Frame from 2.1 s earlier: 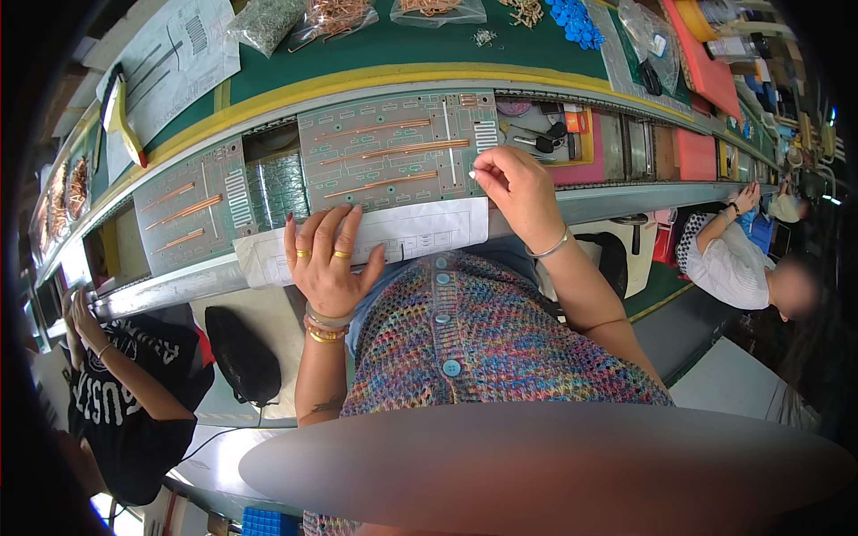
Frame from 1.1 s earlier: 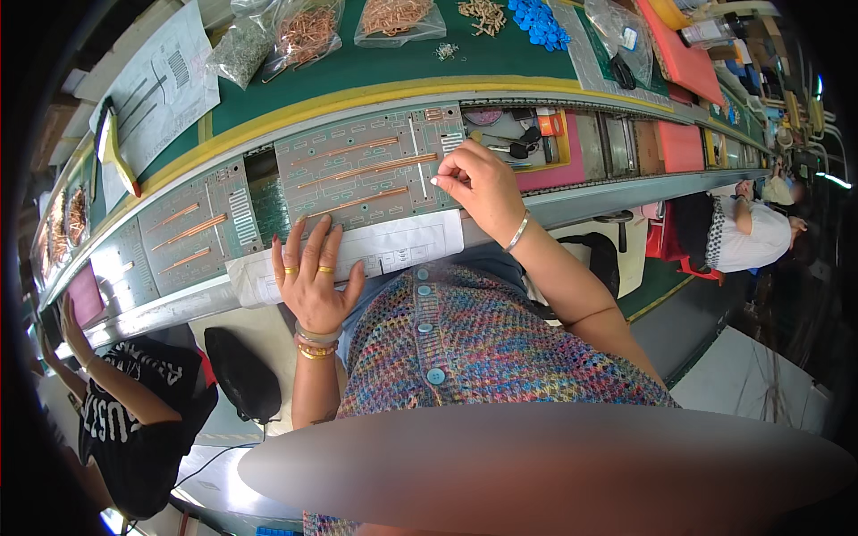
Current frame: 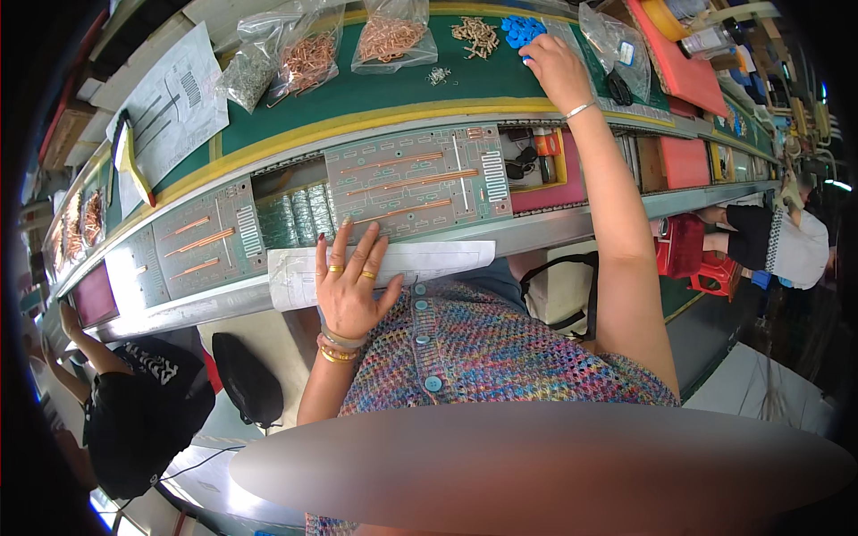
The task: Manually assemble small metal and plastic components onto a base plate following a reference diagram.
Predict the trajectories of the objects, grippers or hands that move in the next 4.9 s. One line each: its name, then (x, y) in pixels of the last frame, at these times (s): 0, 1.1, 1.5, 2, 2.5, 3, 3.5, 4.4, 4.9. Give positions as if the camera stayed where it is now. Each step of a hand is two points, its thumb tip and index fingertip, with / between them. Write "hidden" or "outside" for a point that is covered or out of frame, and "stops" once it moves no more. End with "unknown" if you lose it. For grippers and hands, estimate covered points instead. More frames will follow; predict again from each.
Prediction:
white paper diagram sheet: (382, 265) (382, 251) (381, 251) (378, 253) (379, 252) (381, 256) (404, 251) (713, 204) (751, 199)
green base plate with copper strips: (418, 180) (414, 181) (414, 181) (414, 181) (414, 181) (414, 181) (414, 181) (601, 164) (662, 162)
small blue plastic cap: hidden (496, 141) (486, 144) (478, 144) stops
left hand: (396, 275)/(385, 237) (382, 248)/(375, 227) (374, 246)/(374, 231) (368, 244)/(366, 221) (365, 245)/(366, 219) (365, 245)/(362, 218) (365, 236)/(350, 203) (539, 197)/(539, 156) (619, 192)/(630, 161)
right hand: (528, 61)/(526, 55) (501, 145)/(504, 148) (491, 144)/(497, 153) (481, 151)/(501, 159) (471, 226)/(484, 196) (477, 238)/(482, 205) (483, 238)/(497, 191) (700, 241)/(702, 233) (737, 220)/(739, 212)

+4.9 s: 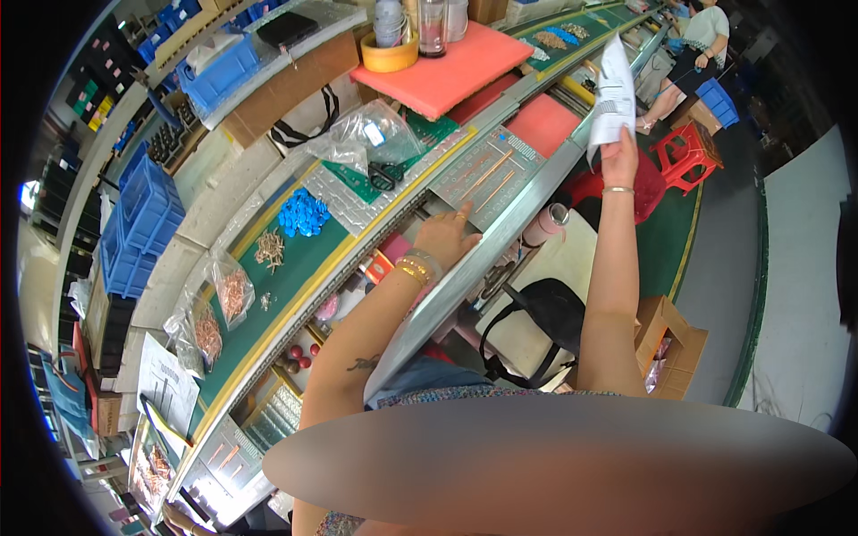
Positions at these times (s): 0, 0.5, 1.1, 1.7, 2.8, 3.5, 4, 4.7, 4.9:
white paper diagram sheet: (613, 96) (602, 83) (643, 150) (625, 197) (596, 68) (573, 95) stops
green base plate with copper strips: (484, 181) (494, 169) (508, 158) (518, 146) (533, 134) hidden hidden hidden hidden
green base plate with copper strips: (201, 482) (201, 482) (201, 482) (201, 482) (201, 482) (201, 482) (208, 484) (249, 441) (249, 441)
left hand: (479, 239)/(469, 203) (491, 237)/(481, 205) (503, 228)/(494, 200) (517, 219)/(503, 187) (497, 237)/(490, 199) (328, 384)/(296, 361) (227, 476)/(221, 488) (254, 422)/(241, 415) (230, 362)/(221, 358)
right hand: (624, 127)/(621, 118) (614, 122)/(610, 112) (659, 195)/(652, 180) (659, 218)/(657, 201) (583, 112)/(573, 99) (518, 166)/(501, 146) (268, 341)/(263, 340) (223, 343)/(225, 343) (218, 343)/(216, 339)

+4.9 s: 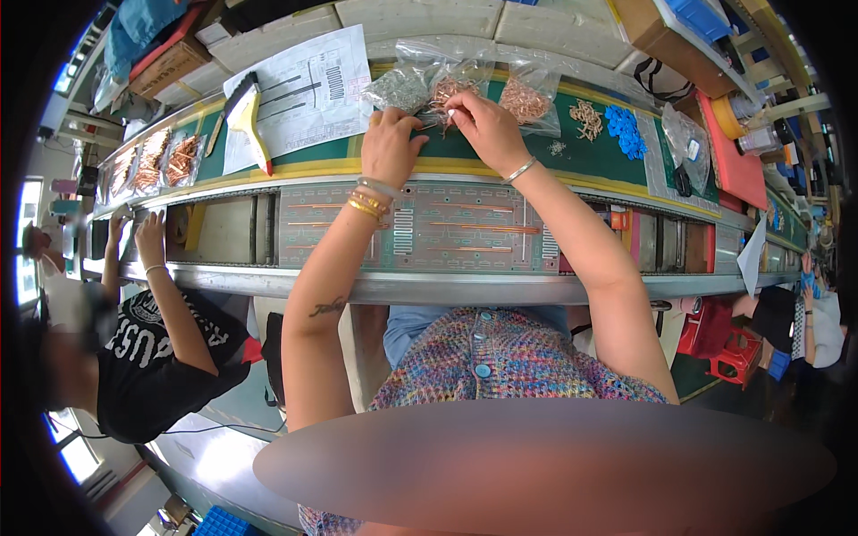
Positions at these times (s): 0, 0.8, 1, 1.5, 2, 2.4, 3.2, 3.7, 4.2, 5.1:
green base plate with copper strips: (343, 225) (343, 225) (343, 225) (343, 225) (377, 226) stops
bent copper wire piece: hidden (442, 130) (442, 130) (442, 130) (444, 130) (453, 132) (455, 133) (455, 133) (442, 137) (378, 244)
left hand: (424, 139)/(419, 126) (399, 162)/(401, 153) (351, 190)/(353, 182) (274, 220)/(274, 214) (323, 223)/(322, 219) (374, 207)/(373, 202) (358, 236)/(374, 203) (435, 151)/(439, 136) (438, 144)/(437, 138) (368, 246)/(363, 240)
right hand: (452, 116)/(454, 111) (513, 222)/(505, 211) (512, 223)/(511, 218) (535, 227)/(515, 205) (445, 142)/(453, 138) (465, 134)/(467, 132) (513, 207)/(511, 197) (548, 249)/(546, 240) (538, 254)/(533, 248) (527, 287)/(516, 279)

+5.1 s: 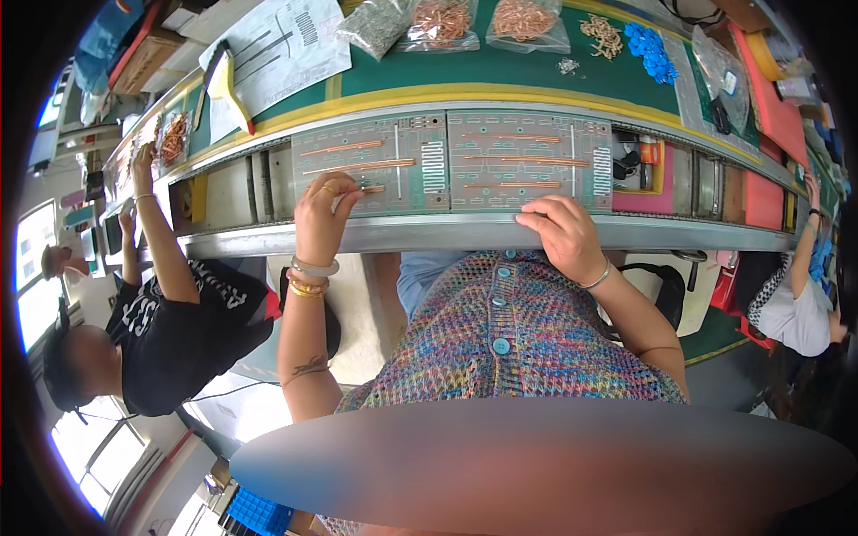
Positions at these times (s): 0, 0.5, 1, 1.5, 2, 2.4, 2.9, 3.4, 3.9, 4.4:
left hand: (359, 192)/(353, 187) (361, 197)/(362, 180) (348, 224)/(357, 190) (514, 101)/(513, 93) (537, 66)/(536, 60) (452, 78)/(453, 71) (372, 127)/(371, 120) (375, 124)/(375, 119) (393, 152)/(395, 140) (508, 180)/(511, 161)
right hand: (539, 227)/(525, 218) (534, 225)/(517, 218) (532, 227)/(521, 224) (591, 92)/(577, 76) (585, 96)/(577, 83) (586, 108)/(587, 100) (590, 102)/(596, 99) unknown

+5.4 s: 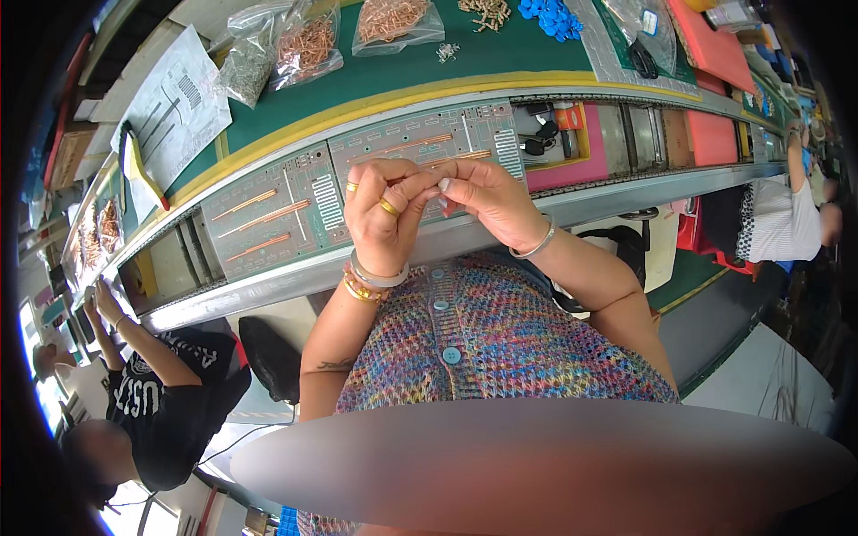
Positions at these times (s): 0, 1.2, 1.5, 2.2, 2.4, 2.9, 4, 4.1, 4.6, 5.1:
green base plate with copper strips: (275, 214) (275, 214) (275, 214) (275, 214) (275, 214) (275, 214) (275, 214) (275, 214) (275, 214) (291, 207)
left hand: (437, 189)/(437, 174) (337, 244)/(315, 220) (338, 226)/(328, 201) (467, 23)/(467, 21) (467, 28)/(464, 25) (322, 222)/(323, 211) (327, 247)/(327, 240) (326, 248)/(326, 241) (330, 248)/(329, 240) (347, 245)/(347, 236)
right hand: (443, 181)/(424, 186) (474, 110)/(469, 106) (511, 35)/(510, 25) (529, 97)/(522, 85) (526, 159)/(521, 149) (502, 180)/(506, 171) (501, 174)/(505, 168) (500, 174)/(504, 168) (505, 177)/(510, 170) (563, 56)/(566, 50)

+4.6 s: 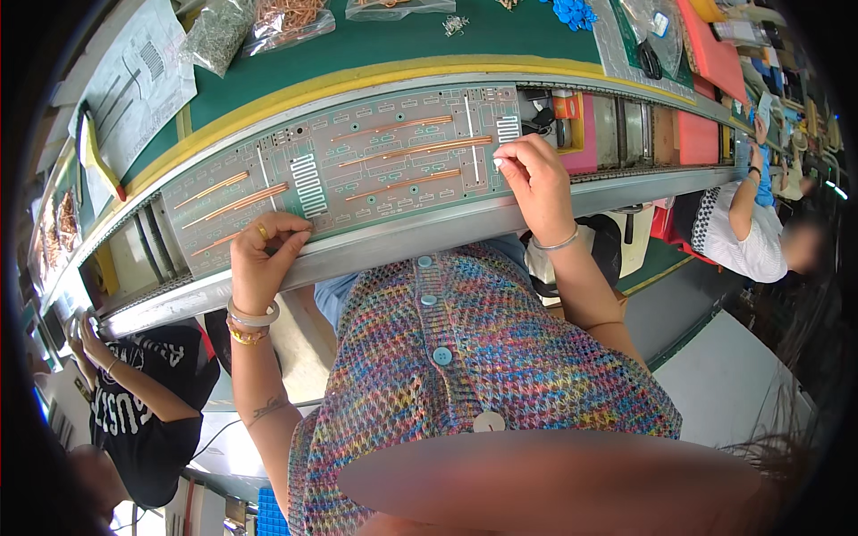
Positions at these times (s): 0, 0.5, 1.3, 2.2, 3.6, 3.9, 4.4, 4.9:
green base plate with copper strips: (245, 197) (263, 193) (272, 186) (272, 186) (292, 177) stops
small blue plastic cap: hidden hidden hidden hidden (573, 14) (467, 75) (379, 119) (369, 123)
left hand: (305, 236)/(304, 228) (324, 233)/(325, 224) (319, 209)/(311, 200) (323, 231)/(319, 205) (369, 232)/(347, 193) (370, 231)/(348, 194) (375, 232)/(355, 194) (378, 232)/(356, 195)
right hand: (500, 164)/(506, 158) (573, 45)/(577, 40) (565, 15)/(573, 13) (541, 111)/(542, 109) (575, 18)/(582, 21) (473, 71)/(481, 75) (378, 123)/(401, 124) (367, 124)/(394, 125)

